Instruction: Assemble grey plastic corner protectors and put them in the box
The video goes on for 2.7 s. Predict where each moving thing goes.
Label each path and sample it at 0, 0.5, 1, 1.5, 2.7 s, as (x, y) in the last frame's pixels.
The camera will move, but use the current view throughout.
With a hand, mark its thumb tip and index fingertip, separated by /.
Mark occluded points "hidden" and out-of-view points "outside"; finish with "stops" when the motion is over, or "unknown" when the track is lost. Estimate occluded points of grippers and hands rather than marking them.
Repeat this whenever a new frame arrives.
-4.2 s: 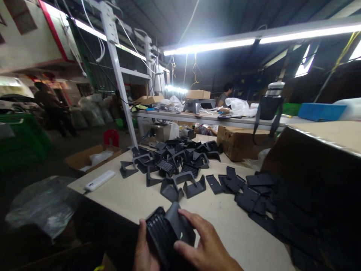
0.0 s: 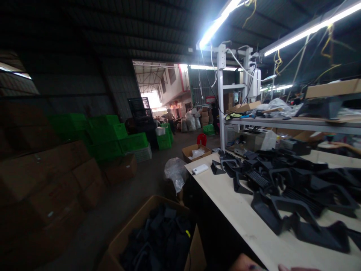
grey ribbed corner protector body: hidden (253, 267) outside outside outside
flat grey cover plate: hidden (273, 264) outside outside outside

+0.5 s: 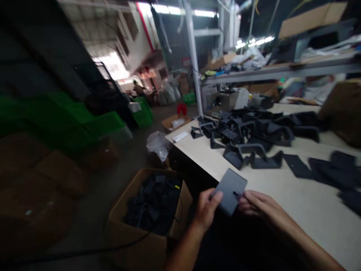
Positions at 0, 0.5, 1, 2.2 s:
grey ribbed corner protector body: (217, 197) (233, 232) (249, 246) (254, 250)
flat grey cover plate: (231, 191) (235, 216) (244, 220) (277, 249)
left hand: (221, 196)/(225, 198) (233, 202)/(240, 206) (237, 204)/(241, 207) (238, 213)/(241, 219)
right hand: (245, 193)/(241, 202) (247, 236)/(240, 235) (260, 228)/(250, 232) (289, 242)/(280, 249)

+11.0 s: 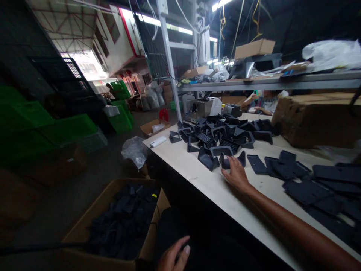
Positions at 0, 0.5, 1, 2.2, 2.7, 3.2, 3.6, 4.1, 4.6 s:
grey ribbed corner protector body: (233, 161) (222, 161) (220, 164) hidden hidden (189, 205) (192, 208) (196, 197) (191, 199)
flat grey cover plate: (258, 164) (258, 164) (258, 164) (258, 164) (258, 164) (245, 158) (231, 166) (197, 171) (190, 183)
right hand: (223, 169)/(226, 158) (213, 173)/(213, 163) (211, 171)/(212, 171) (232, 150)/(236, 142) (239, 159)/(244, 148) (253, 166)/(249, 160) (239, 177)/(240, 165) (213, 196)/(212, 177) (196, 210)/(194, 190)

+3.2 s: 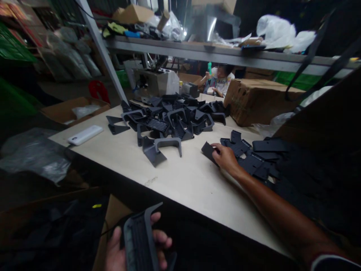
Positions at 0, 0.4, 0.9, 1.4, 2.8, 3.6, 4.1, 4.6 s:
grey ribbed corner protector body: (141, 242) (147, 242) (153, 219) (146, 224) (152, 241) (147, 247) (128, 262) (140, 252)
flat grey cover plate: (210, 152) (195, 166) (126, 219) (126, 230) (114, 237) outside outside outside
left hand: (129, 228)/(154, 218) (118, 221)/(153, 204) (124, 206)/(151, 189) (129, 207)/(155, 194) (125, 203)/(142, 195) (151, 226)/(143, 234) (123, 230)/(128, 230) (136, 236)/(138, 228)
right hand: (214, 153)/(210, 146) (202, 167)/(203, 154) (177, 214)/(173, 186) (153, 240)/(150, 209) (143, 231)/(142, 223) (134, 252)/(145, 236) unknown

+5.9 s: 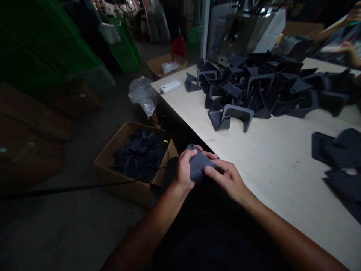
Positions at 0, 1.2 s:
left hand: (197, 150)/(202, 150) (188, 151)/(192, 151)
right hand: (204, 169)/(199, 169) (197, 175)/(195, 162)

